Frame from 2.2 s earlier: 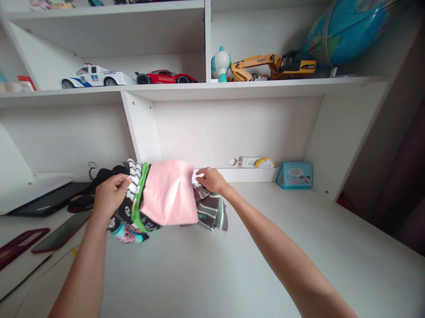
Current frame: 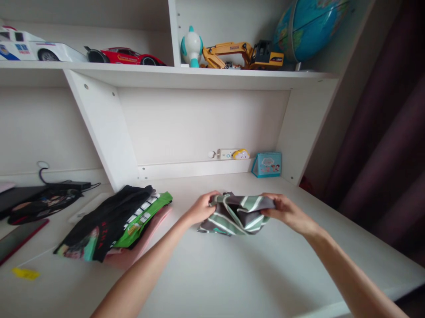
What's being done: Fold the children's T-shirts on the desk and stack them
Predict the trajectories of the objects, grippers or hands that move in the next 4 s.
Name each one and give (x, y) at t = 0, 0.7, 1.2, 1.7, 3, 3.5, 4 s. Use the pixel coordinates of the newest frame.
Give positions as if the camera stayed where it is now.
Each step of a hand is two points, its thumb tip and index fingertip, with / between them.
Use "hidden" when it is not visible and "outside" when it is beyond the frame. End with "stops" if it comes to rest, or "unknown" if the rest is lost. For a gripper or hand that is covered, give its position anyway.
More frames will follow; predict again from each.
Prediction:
black T-shirt with cartoon print: (100, 225) (100, 225) (78, 208) (119, 232) (225, 171) (222, 172) (236, 158)
gray and green striped T-shirt: (236, 214) (232, 243) (200, 185) hidden (115, 207) stops
left hand: (218, 210)/(228, 204) (183, 220)/(186, 220) (64, 189)/(73, 176) (109, 190)/(125, 182) (192, 181)/(190, 164) (175, 122)/(177, 126) unknown
right hand: (259, 218)/(257, 217) (268, 227)/(265, 225) (186, 141)/(187, 141) (142, 214)/(136, 205) (214, 109)/(210, 112) unknown

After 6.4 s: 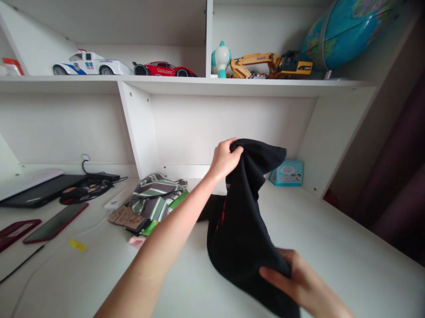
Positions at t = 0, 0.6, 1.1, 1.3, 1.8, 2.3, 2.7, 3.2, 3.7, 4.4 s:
black T-shirt with cartoon print: (242, 221) (272, 210) (248, 154) (250, 236) (245, 243) (245, 243) (245, 243) (239, 244) (236, 233) (229, 232)
gray and green striped T-shirt: (153, 196) (153, 196) (153, 196) (153, 196) (148, 197) (115, 218) stops
stack of pink, green and black T-shirts: (147, 230) (147, 230) (147, 230) (147, 230) (137, 232) (74, 269) (105, 251) stops
left hand: (236, 149)/(244, 149) (197, 128)/(199, 129) (197, 154)/(198, 149) (198, 241)/(213, 243) (186, 211)/(186, 205) (139, 248)/(143, 246) (183, 245)/(189, 234) (191, 197)/(193, 196) (193, 196)/(197, 193) (212, 200)/(207, 191)
right hand: (263, 266)/(260, 257) (314, 136)/(308, 137) (351, 159)/(340, 148) (339, 240)/(324, 228) (276, 245)/(267, 235) (269, 249)/(261, 241) (279, 247)/(272, 232) (282, 249)/(274, 240) (264, 202)/(266, 196) (238, 196)/(242, 190)

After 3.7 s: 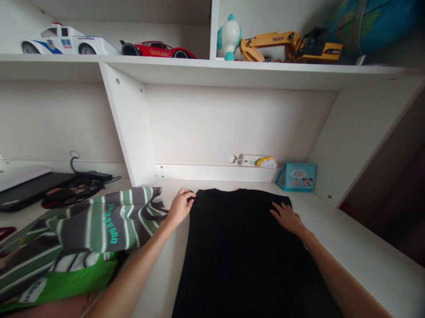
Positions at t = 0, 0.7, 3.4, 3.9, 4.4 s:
black T-shirt with cartoon print: (242, 252) (233, 246) (251, 255) (248, 250) (239, 242)
left hand: (192, 203)/(196, 199) (214, 207)/(208, 195) (226, 185)/(221, 179) (215, 195)/(212, 187) (201, 194)/(201, 188)
right hand: (273, 211)/(274, 203) (243, 202)/(248, 195) unknown

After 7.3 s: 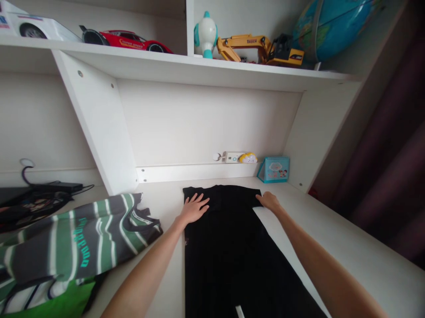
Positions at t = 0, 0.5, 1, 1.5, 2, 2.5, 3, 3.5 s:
black T-shirt with cartoon print: (229, 247) (233, 247) (231, 249) (215, 256) (222, 267) (215, 255) (216, 241) (217, 241)
left hand: (209, 206)/(210, 199) (210, 208)/(209, 199) (207, 203)/(207, 192) (198, 194)/(200, 190) (197, 193)/(199, 187) (198, 198)/(191, 189) (195, 200)/(197, 195) (199, 202)/(195, 191)
right hand: (256, 194)/(259, 193) (252, 192)/(254, 194) (241, 184)/(243, 182) (233, 242)/(230, 228) (296, 317)/(297, 317) unknown

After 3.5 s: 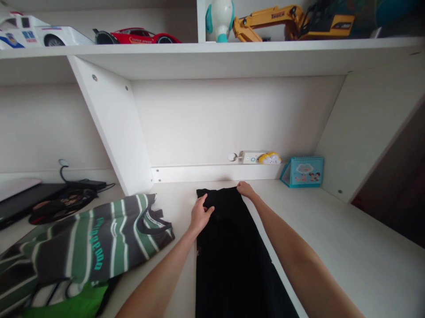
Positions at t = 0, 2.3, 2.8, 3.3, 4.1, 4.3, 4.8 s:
black T-shirt with cartoon print: (232, 252) hidden (245, 306) (237, 268) (231, 239) (230, 239) (238, 194)
left hand: (213, 207)/(208, 194) (231, 212)/(221, 197) outside unknown

